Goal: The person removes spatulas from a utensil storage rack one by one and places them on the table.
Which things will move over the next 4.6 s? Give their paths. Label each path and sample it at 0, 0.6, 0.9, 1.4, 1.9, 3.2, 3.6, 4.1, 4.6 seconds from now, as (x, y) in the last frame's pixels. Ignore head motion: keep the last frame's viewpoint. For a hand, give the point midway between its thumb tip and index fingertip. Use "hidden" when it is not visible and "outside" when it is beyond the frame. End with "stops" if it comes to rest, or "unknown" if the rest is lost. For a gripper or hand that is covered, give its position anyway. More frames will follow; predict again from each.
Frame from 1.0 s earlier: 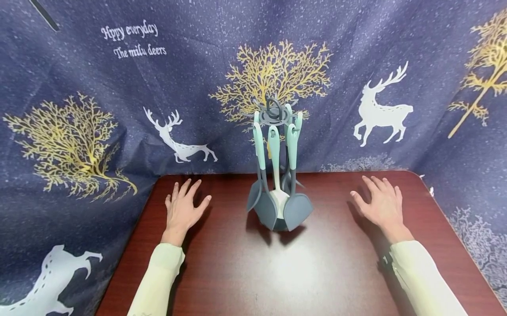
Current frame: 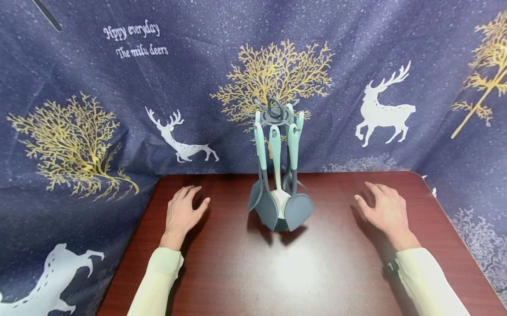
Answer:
left hand: (202, 194) (202, 195) (202, 194) (203, 190) (206, 186) (210, 174) (210, 168) (214, 159) (215, 150)
right hand: (363, 190) (363, 190) (362, 188) (359, 184) (355, 180) (345, 172) (342, 171) (337, 166) (330, 161)

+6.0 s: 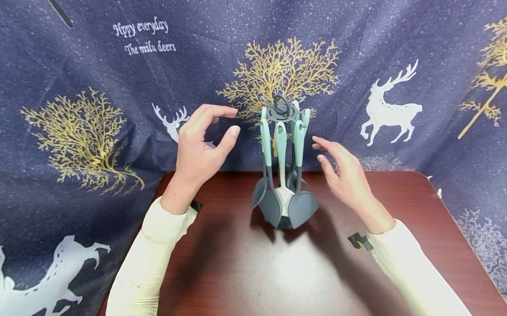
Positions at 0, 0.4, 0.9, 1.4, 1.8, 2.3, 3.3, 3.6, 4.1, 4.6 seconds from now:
left hand: (235, 118) (244, 110) (261, 103) (275, 98) (283, 98) stops
right hand: (317, 146) (312, 145) (306, 146) (305, 145) (301, 146) (298, 146) (294, 147) stops

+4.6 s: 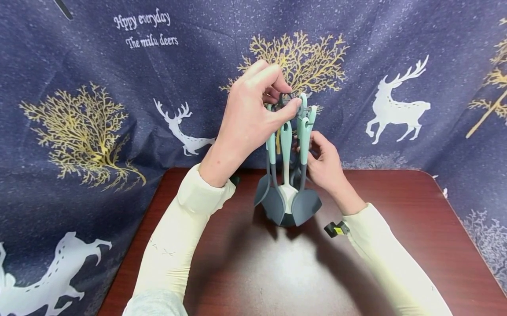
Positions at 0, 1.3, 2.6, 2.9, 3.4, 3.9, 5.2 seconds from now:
gray flat spatula with mint handle: (299, 143) (303, 140) (312, 141) (316, 142) (322, 147) (327, 151) (342, 170)
right hand: (297, 144) (301, 140) (310, 141) (314, 143) (321, 147) (325, 151) (341, 172)

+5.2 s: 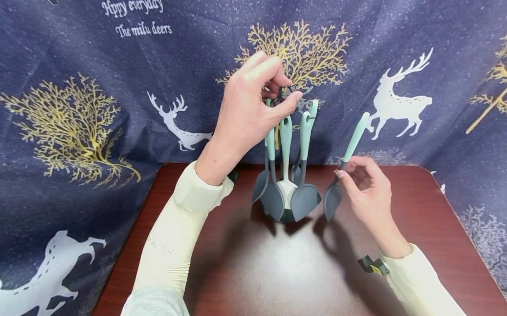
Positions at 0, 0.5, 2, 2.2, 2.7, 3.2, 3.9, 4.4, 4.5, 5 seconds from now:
gray flat spatula with mint handle: (343, 168) (351, 179) (365, 212) (363, 213) (356, 216) (353, 216) (350, 218) (349, 220) (348, 219) (344, 221)
right hand: (342, 169) (350, 180) (366, 211) (364, 211) (355, 214) (354, 213) (351, 211) (348, 210) (346, 209) (343, 209)

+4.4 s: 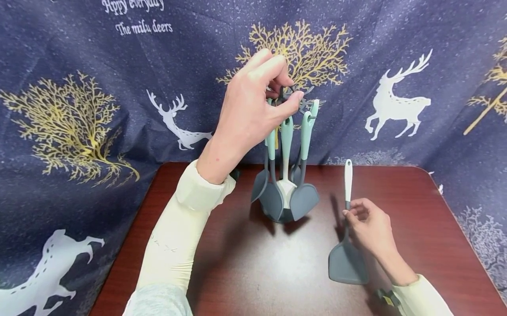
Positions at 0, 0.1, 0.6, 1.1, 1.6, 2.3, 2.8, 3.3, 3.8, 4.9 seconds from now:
gray flat spatula with mint handle: (348, 219) (347, 219) (342, 221) (340, 222) stops

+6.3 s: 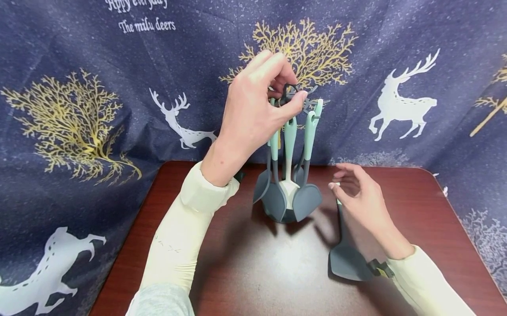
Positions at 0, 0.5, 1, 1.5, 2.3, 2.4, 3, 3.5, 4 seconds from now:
right hand: (333, 176) (329, 169) (328, 164) (317, 154) (306, 153) stops

